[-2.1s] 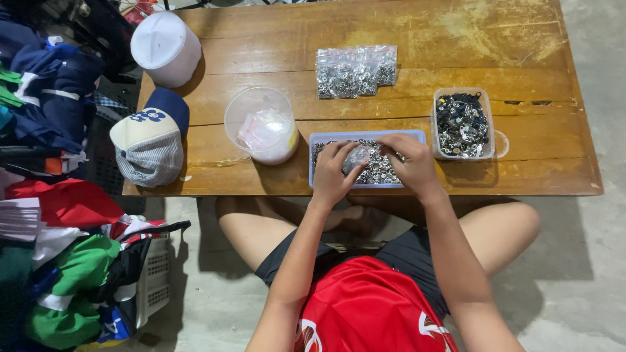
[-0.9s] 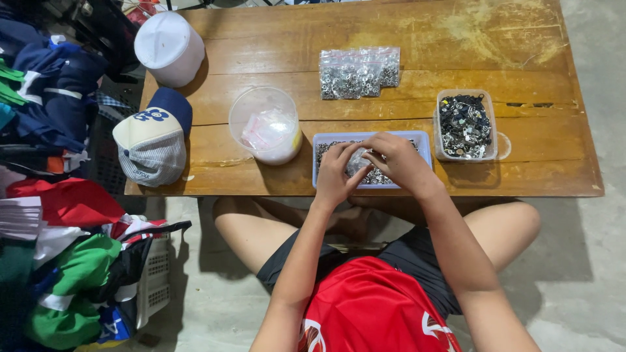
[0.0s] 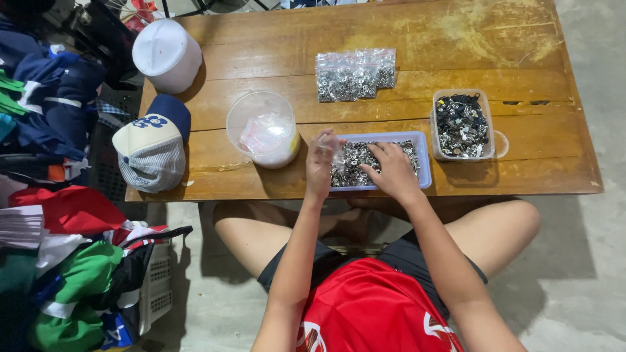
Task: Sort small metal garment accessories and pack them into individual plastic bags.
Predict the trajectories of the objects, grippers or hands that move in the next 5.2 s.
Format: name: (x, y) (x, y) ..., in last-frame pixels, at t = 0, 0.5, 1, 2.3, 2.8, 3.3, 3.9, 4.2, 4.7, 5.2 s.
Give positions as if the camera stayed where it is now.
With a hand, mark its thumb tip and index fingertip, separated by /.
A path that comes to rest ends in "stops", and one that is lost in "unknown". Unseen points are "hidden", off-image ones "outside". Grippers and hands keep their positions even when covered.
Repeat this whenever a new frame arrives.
small clear zip bag: (328, 150) (331, 150) (331, 146) (341, 145) (356, 154) (355, 154) (357, 157) (357, 158) (358, 158) (356, 163)
left hand: (327, 148)/(333, 130) (320, 139)/(335, 128) (326, 139)/(336, 130) (353, 144)/(346, 128) (370, 160)/(355, 137) (371, 161)/(356, 139) (371, 166)/(362, 140) stops
right hand: (362, 165)/(369, 146) (362, 167)/(368, 151) (361, 170)/(368, 162) (374, 161)/(373, 151) (372, 165)/(368, 158) (376, 155)/(374, 147) (367, 147)/(363, 141) (366, 149)/(363, 145) (366, 150)/(362, 144) (362, 156)/(358, 150)

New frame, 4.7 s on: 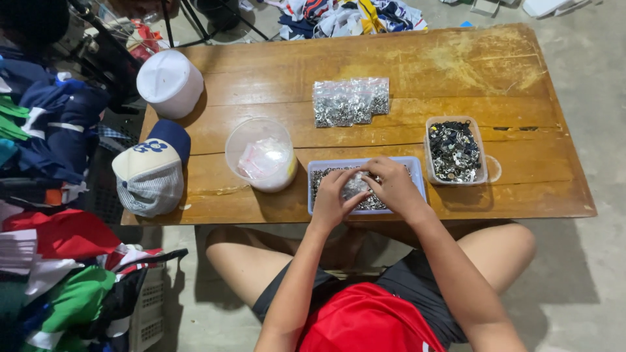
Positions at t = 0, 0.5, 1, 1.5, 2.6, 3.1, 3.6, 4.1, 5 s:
left hand: (370, 196)/(361, 169) (365, 195)/(359, 170) (367, 190)/(353, 170) (366, 189)/(351, 169) (367, 189)/(353, 169) (369, 194)/(357, 173) (369, 198)/(363, 174) (369, 199)/(362, 177) (349, 182)/(351, 161)
right hand: (362, 178)/(359, 172) (358, 184)/(354, 178) (377, 186)/(379, 176) (369, 192)/(377, 178) (374, 182)/(372, 176) (374, 181)/(374, 176) (367, 186)/(363, 183) (363, 188)/(359, 184) (364, 207)/(359, 171)

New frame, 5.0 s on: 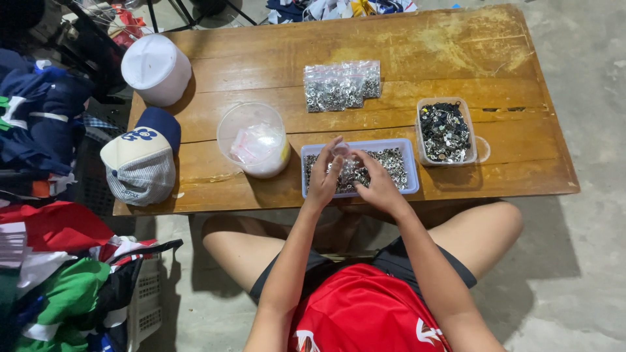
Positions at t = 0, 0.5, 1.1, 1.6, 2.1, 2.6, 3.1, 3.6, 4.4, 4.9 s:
small clear zip bag: (339, 158) (353, 155) (356, 152) (356, 154) (352, 160) (332, 155) (338, 157) (348, 163) stops
left hand: (339, 157)/(341, 137) (340, 151)/(351, 130) (358, 161)/(355, 149) (359, 157)/(358, 147) (365, 157)/(372, 148) (343, 156)/(336, 134) (350, 160)/(341, 139) (363, 166)/(347, 149) stops
right hand: (354, 183)/(349, 147) (350, 172)/(349, 168) (351, 168)/(352, 168) (357, 168)/(352, 167) (361, 176)/(357, 177) (346, 163)/(355, 150) (348, 169)/(347, 161) (356, 161)/(352, 163) (355, 147)/(353, 140) (353, 152)/(348, 143)

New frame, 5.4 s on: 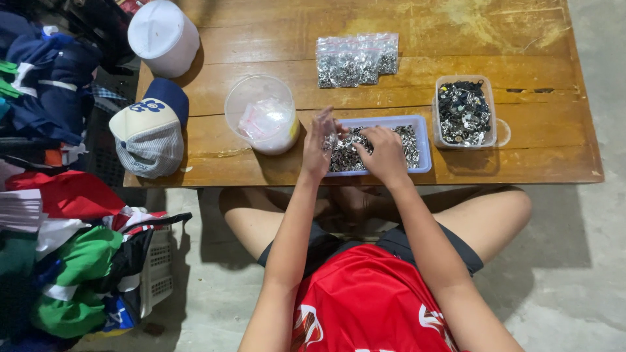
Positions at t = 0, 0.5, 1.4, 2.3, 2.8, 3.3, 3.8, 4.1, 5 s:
small clear zip bag: (328, 130) (327, 125) (334, 132) (351, 137) (349, 135) (350, 141) (354, 142) (353, 144) (330, 131)
left hand: (312, 119)/(331, 107) (348, 140)/(328, 108) (326, 122)/(341, 112) (364, 145)/(351, 119) (362, 142)/(351, 121) (366, 148)/(355, 123) (368, 150)/(357, 125) (367, 150)/(358, 125) (332, 126)/(333, 110)
right hand: (354, 145)/(359, 133) (360, 149)/(359, 139) (360, 148)/(356, 141) (363, 142)/(359, 136) (370, 136)/(364, 129) (368, 135)/(367, 124) (362, 133)/(355, 126) (360, 133)/(352, 126) (347, 158)/(356, 131)

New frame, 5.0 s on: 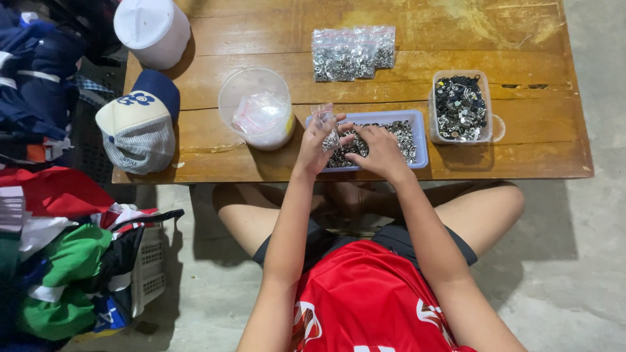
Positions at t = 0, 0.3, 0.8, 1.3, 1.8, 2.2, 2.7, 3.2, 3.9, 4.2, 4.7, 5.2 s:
small clear zip bag: (327, 127) (324, 122) (327, 127) (335, 128) (354, 137) (355, 137) (353, 140) (344, 133) (360, 143) (358, 143) (358, 143) (360, 138)
left hand: (329, 122)/(330, 106) (343, 137)/(329, 103) (320, 116)/(332, 106) (344, 127)/(338, 108) (366, 142)/(354, 116) (365, 144)/(354, 117) (365, 145)/(357, 117) (356, 136)/(342, 113) (370, 148)/(362, 123) stops
right hand: (344, 155)/(353, 127) (352, 155)/(353, 139) (364, 136)/(360, 129) (371, 134)/(368, 123) (374, 131)/(370, 123) (369, 128)/(364, 118) (363, 133)/(356, 127) (372, 139)/(370, 126) (367, 132)/(361, 125) (366, 133)/(356, 130) (368, 129)/(359, 127) (380, 129)/(362, 122)

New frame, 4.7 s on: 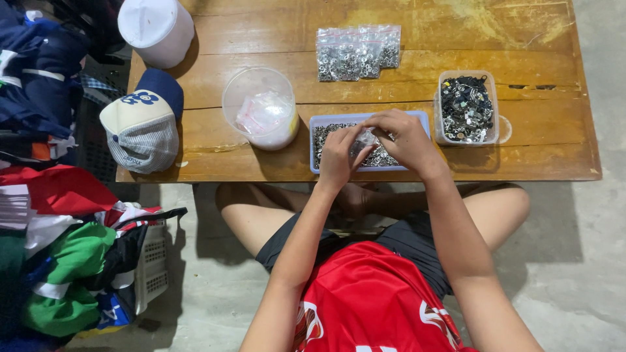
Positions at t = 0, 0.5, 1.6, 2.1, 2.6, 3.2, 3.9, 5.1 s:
left hand: (373, 146)/(364, 123) (374, 145)/(363, 120) (366, 136)/(362, 126) (368, 146)/(351, 112) (366, 145)/(360, 118) (362, 149)/(361, 118) (362, 149)/(361, 120) (361, 137)/(353, 116)
right hand: (373, 129)/(364, 126) (385, 128)/(368, 121) (363, 150)/(365, 132) (370, 140)/(370, 135) (373, 136)/(369, 136) (371, 147)/(368, 151) (370, 143)/(366, 146) (365, 148)/(365, 135)

